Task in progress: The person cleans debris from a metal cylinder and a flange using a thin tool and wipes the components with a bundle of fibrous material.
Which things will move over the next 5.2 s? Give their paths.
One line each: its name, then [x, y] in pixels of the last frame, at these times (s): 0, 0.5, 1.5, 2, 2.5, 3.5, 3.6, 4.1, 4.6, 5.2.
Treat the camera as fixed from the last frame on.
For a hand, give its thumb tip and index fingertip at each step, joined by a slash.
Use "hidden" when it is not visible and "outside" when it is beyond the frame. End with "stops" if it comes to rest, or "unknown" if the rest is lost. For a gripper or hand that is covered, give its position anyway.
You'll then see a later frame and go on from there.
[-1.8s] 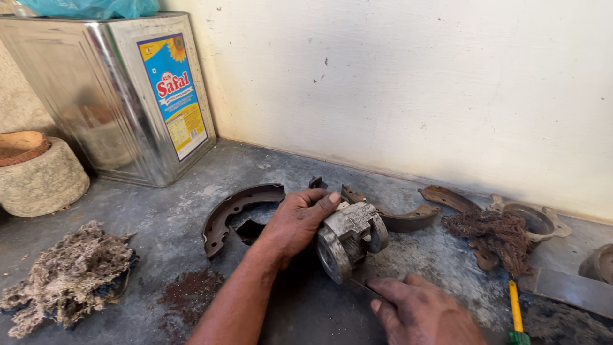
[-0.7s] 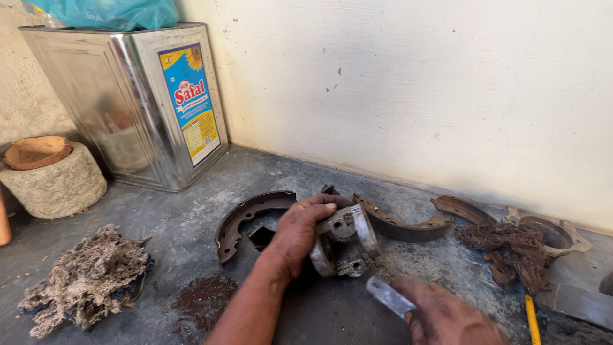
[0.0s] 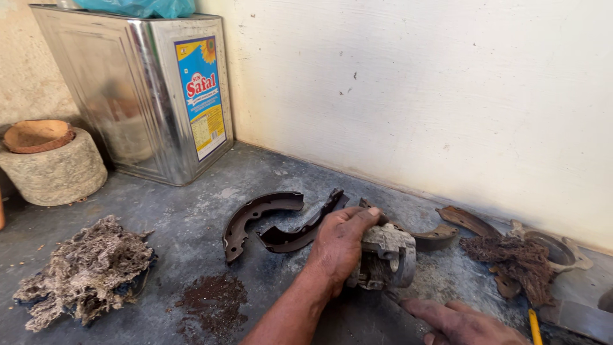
grey flanged metal cylinder housing: [385, 257] [393, 252] [393, 253] [399, 255] [384, 243] [383, 247] [377, 249] [363, 254] stops
long flat steel blade: [400, 303] [394, 280] [387, 273] [390, 275] [415, 280] [395, 256] [389, 281] [405, 315] [381, 310] [400, 313]
left hand: [375, 208]/[386, 221] [379, 211]/[388, 224] [377, 220]/[383, 224] [380, 220]/[393, 224] [356, 210]/[373, 209] [377, 217]/[377, 203] [370, 223]/[370, 204] [362, 219]/[360, 210] [342, 204]/[357, 210] [363, 219]/[358, 213]
right hand: [431, 338]/[410, 304] [417, 323]/[398, 291] [406, 315]/[392, 286] [408, 312]/[394, 283] [434, 305]/[423, 278] [407, 289]/[399, 265] [403, 303]/[394, 275] [405, 336]/[406, 308] [378, 331]/[375, 303] [397, 331]/[397, 298]

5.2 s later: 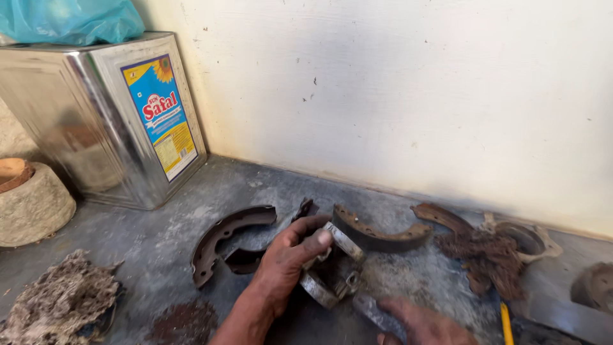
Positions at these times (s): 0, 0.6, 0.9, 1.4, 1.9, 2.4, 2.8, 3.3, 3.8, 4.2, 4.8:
grey flanged metal cylinder housing: [332, 265] [332, 263] [336, 278] [338, 262] [343, 258] [341, 259] [333, 261] [343, 270] [349, 268] [351, 266] [357, 268]
long flat steel blade: [381, 318] [378, 316] [386, 330] [379, 324] [388, 320] [346, 287] [349, 285] [358, 296] [349, 289] [385, 316] [414, 325]
left hand: [326, 231]/[327, 222] [323, 239]/[328, 209] [321, 256]/[342, 209] [319, 231]/[316, 204] [309, 234]/[315, 209] [304, 232]/[310, 210] [299, 229]/[309, 205] [312, 234]/[319, 209] [315, 235]/[320, 211] [325, 232]/[331, 212] [354, 235]/[350, 237]
right hand: [377, 338]/[378, 303] [391, 332]/[391, 299] [397, 334]/[396, 300] [393, 331]/[394, 294] [390, 325]/[392, 290] [382, 304]/[382, 284] [395, 296]/[393, 276] [393, 314]/[390, 291] [392, 316]/[396, 297] [404, 326]/[410, 297] [437, 327]/[445, 304]

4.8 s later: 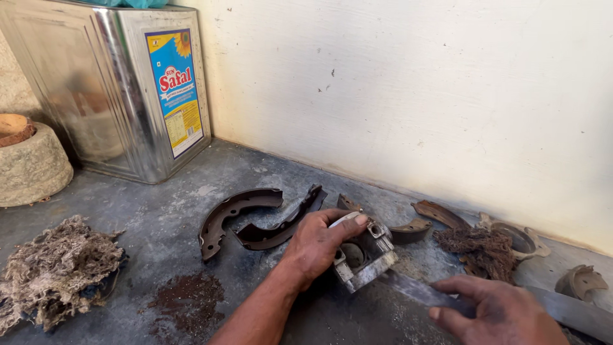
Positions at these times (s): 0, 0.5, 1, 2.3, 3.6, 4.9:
grey flanged metal cylinder housing: [364, 253] [349, 253] [353, 245] [358, 246] [365, 245] [364, 238]
long flat steel blade: [431, 297] [528, 299] outside stops
dark brown fibrous wad: [481, 249] [481, 249] [481, 249] [373, 270] [360, 285] [363, 273]
left hand: [366, 221]/[356, 225] [341, 218]/[341, 219] [345, 210]/[345, 208] [351, 212]/[349, 215] [385, 265]/[343, 203] [390, 233]/[346, 186]
right hand: [434, 312]/[440, 292] [524, 306]/[538, 298] [485, 273]/[507, 241] [356, 290]/[362, 263] [374, 277]/[363, 269] [372, 277]/[363, 263]

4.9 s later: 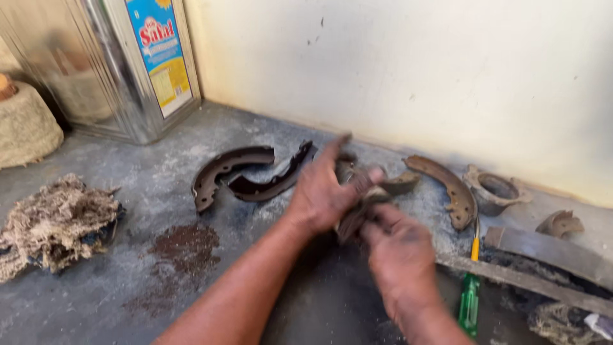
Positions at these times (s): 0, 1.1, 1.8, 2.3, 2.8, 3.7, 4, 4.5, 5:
grey flanged metal cylinder housing: [356, 187] [358, 208] [366, 199] [362, 202] [363, 202] [358, 201] [359, 193] [361, 188] [364, 200]
dark brown fibrous wad: [356, 221] [351, 244] [363, 233] [358, 239] [358, 238] [352, 254] [360, 255] [363, 231] [355, 239]
left hand: [380, 178]/[339, 141] [383, 207]/[364, 171] [386, 200]/[363, 159] [383, 203]/[360, 162] [382, 199]/[359, 161] [373, 196]/[352, 171] [378, 195]/[345, 169] [370, 183]/[346, 160] [378, 187]/[363, 168]
right hand: [364, 222]/[355, 210] [360, 253]/[356, 239] [363, 237]/[365, 221] [368, 243]/[365, 220] [361, 238]/[364, 218] [366, 258]/[365, 232] [365, 254]/[362, 228] [367, 240]/[363, 224] [369, 237]/[366, 211]

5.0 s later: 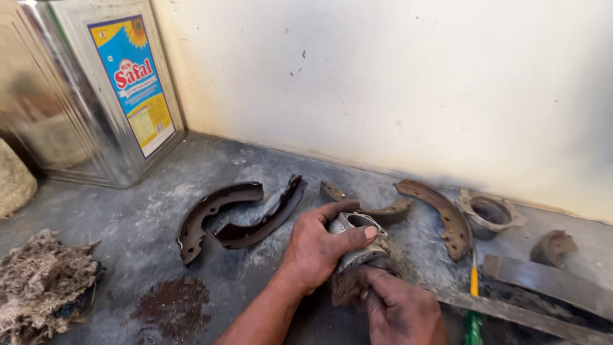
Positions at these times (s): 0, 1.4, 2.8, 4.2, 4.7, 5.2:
grey flanged metal cylinder housing: [360, 242] [361, 252] [316, 203] [272, 144] [278, 164] [304, 186]
dark brown fibrous wad: [352, 284] [368, 288] [280, 320] hidden hidden [326, 291]
left hand: [375, 232]/[356, 204] [379, 249]/[361, 217] [280, 170]/[295, 154] [181, 86]/[236, 71] [199, 104]/[252, 93] [252, 135]/[285, 129]
right hand: [368, 280]/[362, 251] [374, 304]/[374, 280] [285, 334]/[282, 316] [237, 325]/[238, 302] [280, 326]/[271, 301] [338, 303]/[329, 276]

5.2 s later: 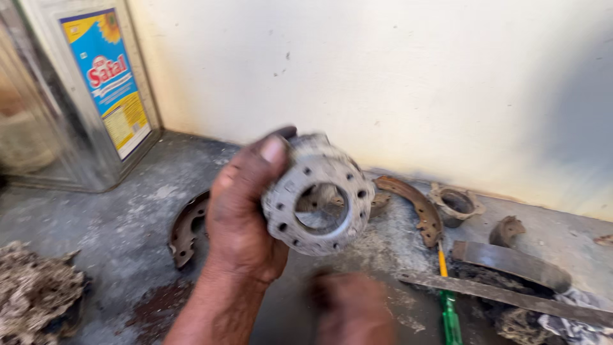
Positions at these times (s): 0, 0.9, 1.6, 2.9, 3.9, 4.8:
grey flanged metal cylinder housing: [318, 196] [345, 238] [345, 244] [344, 252] [346, 252] [354, 250]
dark brown fibrous wad: [324, 289] [368, 271] [360, 266] [386, 296] [362, 306] [317, 334]
left hand: [276, 151]/[295, 142] [359, 230]/[340, 207] [361, 238]/[342, 211] [355, 274]/[326, 217] [360, 242]/[344, 218] [359, 226]/[351, 215]
right hand: [335, 300]/[327, 275] [365, 270]/[368, 258] [365, 288]/[349, 264] [391, 279]/[389, 266] [371, 303]/[369, 302] [373, 320]/[363, 319]

